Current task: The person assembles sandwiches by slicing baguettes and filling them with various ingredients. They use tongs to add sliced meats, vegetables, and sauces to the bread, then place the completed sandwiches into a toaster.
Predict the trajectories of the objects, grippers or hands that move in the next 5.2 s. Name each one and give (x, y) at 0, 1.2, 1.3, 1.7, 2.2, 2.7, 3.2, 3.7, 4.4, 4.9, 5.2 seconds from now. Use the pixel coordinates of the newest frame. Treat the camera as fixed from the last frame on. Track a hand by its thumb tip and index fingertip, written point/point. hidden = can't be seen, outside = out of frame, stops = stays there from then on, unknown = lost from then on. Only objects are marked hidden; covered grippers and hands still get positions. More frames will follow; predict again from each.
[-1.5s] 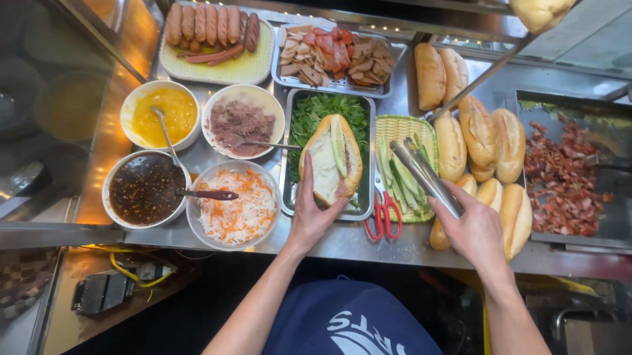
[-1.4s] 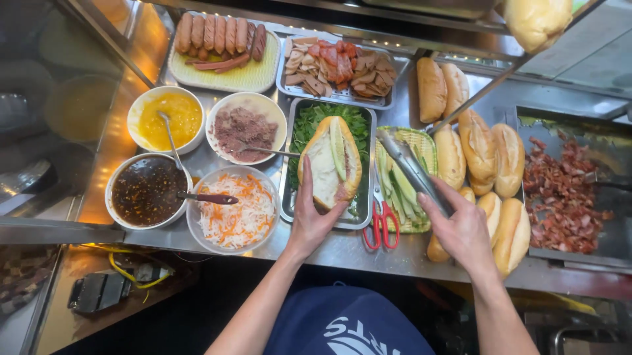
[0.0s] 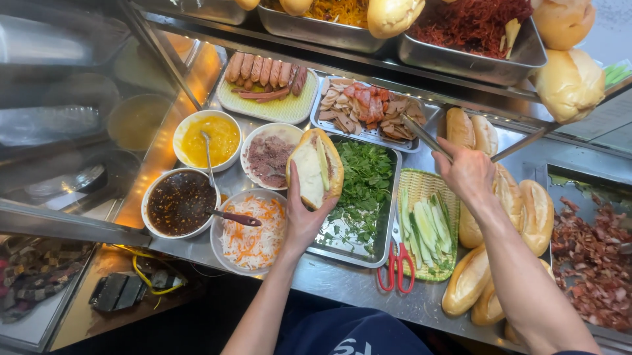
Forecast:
split baguette sandwich: (315, 169) (314, 160) (318, 159) (309, 170) (316, 164) (310, 167) (317, 159) (307, 158) (336, 158) (295, 152) (216, 160)
metal tongs: (431, 140) (361, 155) (358, 165) (382, 140) (385, 140) (387, 139) (377, 159) (384, 115) (411, 150) (347, 188) (292, 105)
brown meat slice: (405, 122) (323, 131) (321, 138) (310, 151) (317, 145) (310, 148) (317, 141) (306, 137) (333, 138) (288, 130) hidden
pale meat slice: hidden hidden hidden hidden hidden (358, 126) (333, 134) (310, 157) (338, 158) (296, 148) (211, 143)
red-edged pork slice: hidden hidden hidden hidden hidden hidden hidden (363, 98) (368, 117) (294, 164) (224, 177)
left hand: (338, 201)/(292, 160) (338, 192)/(289, 152) (343, 191)/(291, 151) (334, 200)/(283, 162) (340, 193)/(291, 156) (335, 194)/(285, 157) (340, 189)/(292, 150) (330, 189)/(278, 150) (356, 191)/(309, 149) (325, 189)/(264, 151) (253, 191)/(184, 158)
right hand: (435, 158)/(436, 144) (382, 172)/(382, 161) (371, 183)/(375, 167) (383, 153)/(388, 142) (385, 155)/(391, 143) (393, 150)/(395, 141) (390, 180)/(388, 162) (387, 131)/(392, 116) (426, 174)/(428, 161) (365, 207)/(363, 179) (300, 119)/(296, 103)

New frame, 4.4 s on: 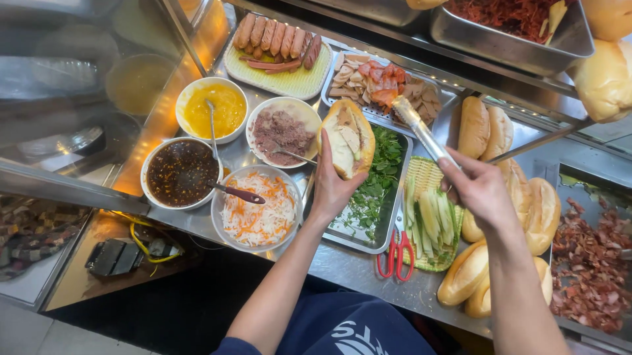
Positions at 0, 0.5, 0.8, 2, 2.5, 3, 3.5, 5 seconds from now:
split baguette sandwich: (348, 139) (307, 129) (223, 131) (177, 193) (158, 267) (188, 247) (183, 249) (179, 236)
metal tongs: (428, 137) (352, 172) (296, 77) (297, 222) (259, 263) (193, 303) (173, 331) (182, 324)
brown meat slice: (347, 117) (301, 105) hidden hidden hidden hidden hidden hidden
pale meat slice: (350, 139) (308, 125) (218, 111) hidden hidden hidden hidden hidden
red-edged pork slice: (386, 98) (305, 142) (230, 150) (190, 211) (171, 284) (192, 263) (187, 267) hidden
pink sausage strip: hidden hidden (268, 66) (181, 187) (160, 261) (191, 241) (187, 231) (190, 226)
bunch of pickled carrot and radish shreds: hidden hidden hidden hidden (246, 228) (185, 219) (173, 243) (182, 232)
left hand: (366, 175)/(320, 127) (334, 171)/(273, 125) (260, 167)/(189, 125) (236, 217)/(138, 205) (210, 287)/(118, 282) (222, 278)/(158, 239) (220, 287)/(147, 243) (218, 268)/(144, 237)
right hand: (440, 163)/(443, 150) (375, 193)/(375, 163) (312, 94)/(309, 77) (332, 229)/(335, 195) (284, 261)/(280, 233) (266, 287)/(272, 256) (253, 307)/(252, 276) (260, 312)/(261, 279)

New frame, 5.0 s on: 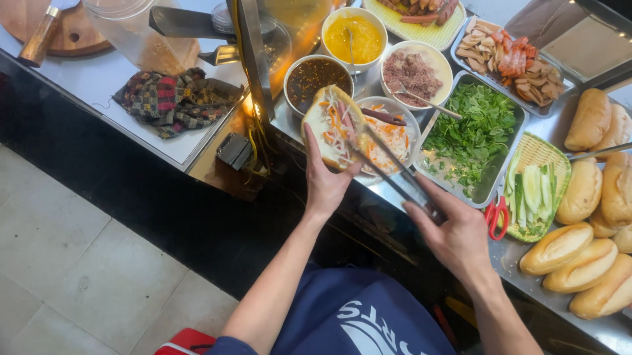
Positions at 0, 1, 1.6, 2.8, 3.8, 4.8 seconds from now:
split baguette sandwich: (334, 128) (325, 141) (305, 142) (299, 102) (293, 110) (540, 233)
metal tongs: (393, 172) (439, 164) (492, 188) stops
sauce ladle with brown handle: (367, 112) (367, 112) (367, 112) (390, 79) (379, 87) (410, 139)
pink sausage strip: (347, 121) (336, 138) (319, 137) (312, 100) (304, 104) (548, 249)
bunch of pickled carrot and radish shreds: (336, 126) (327, 140) (306, 139) (303, 102) (294, 110) (559, 234)
left hand: (360, 166)/(302, 123) (351, 177)/(294, 136) (315, 170)/(275, 138) (274, 115)/(271, 93) (246, 126)/(262, 98) (541, 289)/(526, 232)
right hand: (406, 206)/(416, 176) (436, 189)/(454, 171) (416, 156)/(428, 141) (451, 82)/(441, 80) (446, 107)/(434, 100) (474, 273)/(560, 257)

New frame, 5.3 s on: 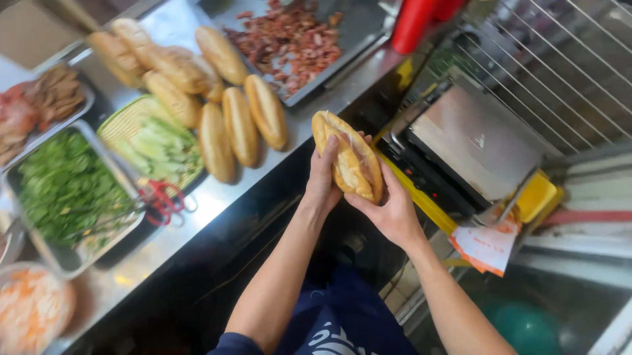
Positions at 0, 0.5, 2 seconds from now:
split baguette sandwich: (348, 157) (450, 186) hidden
left hand: (335, 136)/(340, 126) (457, 141)/(456, 133) (411, 165)/(406, 161)
right hand: (345, 198)/(370, 150) (432, 209)/(456, 209) (435, 214)/(432, 214)

